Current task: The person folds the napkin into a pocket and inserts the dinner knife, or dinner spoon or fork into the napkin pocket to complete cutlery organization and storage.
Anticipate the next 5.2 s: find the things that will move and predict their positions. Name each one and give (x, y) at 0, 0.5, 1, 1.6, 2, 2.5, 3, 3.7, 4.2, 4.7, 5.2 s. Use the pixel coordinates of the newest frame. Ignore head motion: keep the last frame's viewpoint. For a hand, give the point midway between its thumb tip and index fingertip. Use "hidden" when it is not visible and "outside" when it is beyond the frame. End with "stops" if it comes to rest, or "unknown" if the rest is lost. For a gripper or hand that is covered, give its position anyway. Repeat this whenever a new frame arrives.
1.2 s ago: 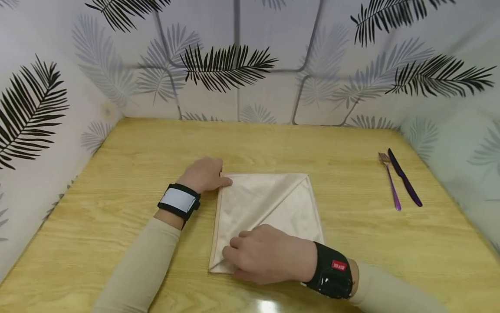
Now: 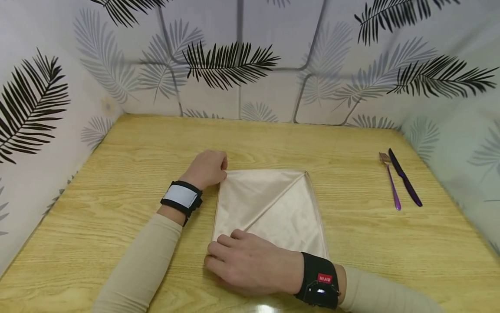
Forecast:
left hand: (227, 170) (228, 170) (234, 171) (260, 186) (262, 189) (262, 192) (262, 191) (262, 192) (263, 194) (270, 197) (274, 198)
right hand: (220, 260) (216, 278) (223, 271) (258, 221) (290, 172) (296, 169) (298, 168) (298, 170) (300, 172) stops

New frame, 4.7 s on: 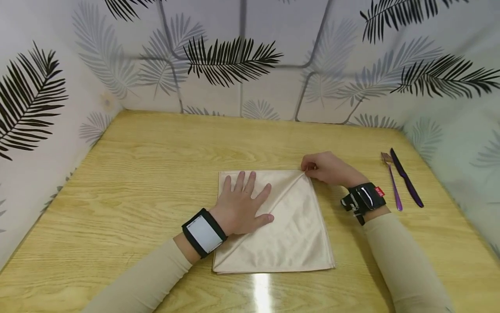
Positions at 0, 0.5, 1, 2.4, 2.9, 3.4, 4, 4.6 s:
left hand: (271, 197) (276, 197) (257, 198) (228, 171) (231, 169) (229, 172) stops
right hand: (301, 171) (304, 169) (301, 171) (300, 179) (221, 250) (216, 269) (210, 282) (215, 274)

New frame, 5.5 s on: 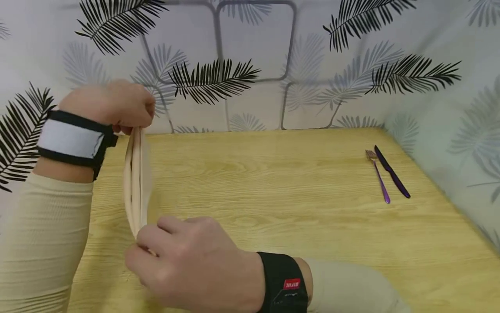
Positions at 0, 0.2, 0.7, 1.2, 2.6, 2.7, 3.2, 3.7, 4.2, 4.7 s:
beige satin napkin: (138, 180) (177, 209) (247, 216) (247, 213) (250, 213) stops
right hand: (158, 247) (210, 230) (294, 246) (299, 247) (303, 244) (299, 236) (271, 196) (273, 198) (273, 198) (283, 206)

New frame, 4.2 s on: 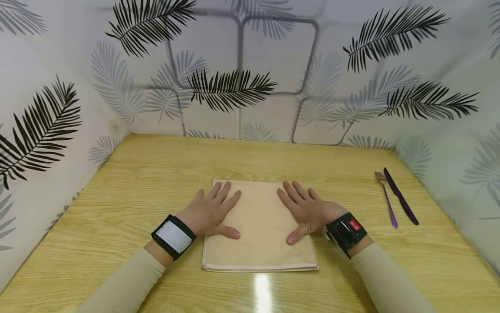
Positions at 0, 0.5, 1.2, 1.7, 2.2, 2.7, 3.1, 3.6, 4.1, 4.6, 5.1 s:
beige satin napkin: (259, 224) (259, 224) (257, 225) (257, 224) (263, 224) (262, 226) (267, 230) (273, 229) stops
left hand: (242, 208) (236, 190) (230, 187) (228, 187) (217, 195) (204, 229) (213, 253) (231, 269) (223, 275) (227, 258) (239, 246)
right hand: (281, 210) (292, 219) (310, 278) (311, 290) (318, 256) (314, 215) (307, 199) (306, 200) (303, 198) (303, 198) (297, 252)

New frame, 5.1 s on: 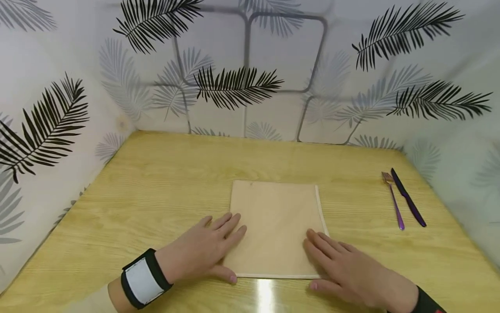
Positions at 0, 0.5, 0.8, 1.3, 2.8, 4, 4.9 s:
beige satin napkin: (276, 228) (277, 228) (278, 228) (278, 227) (273, 209) (277, 211) (273, 208)
left hand: (244, 244) (242, 244) (254, 215) (274, 191) (250, 177) (281, 227) (287, 239)
right hand: (302, 252) (311, 266) (305, 220) (269, 197) (293, 184) (306, 203) (312, 244)

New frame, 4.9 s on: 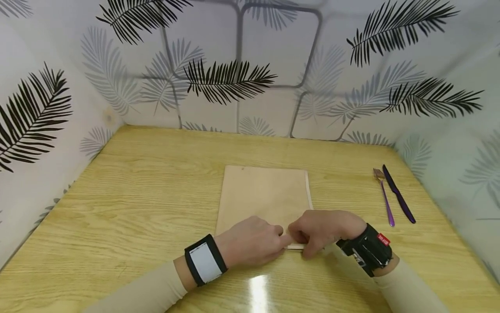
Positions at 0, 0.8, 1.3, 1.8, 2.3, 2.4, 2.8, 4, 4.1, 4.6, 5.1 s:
beige satin napkin: (266, 206) (265, 206) (266, 205) (268, 205) (272, 210) (272, 210) (273, 212) (274, 222) stops
left hand: (279, 237) (280, 236) (276, 230) (273, 232) (252, 237) (244, 238) (232, 239) (286, 224) (305, 221) (310, 201) (313, 194)
right hand: (303, 242) (297, 239) (294, 238) (298, 236) (319, 242) (318, 242) (316, 244) (319, 254) stops

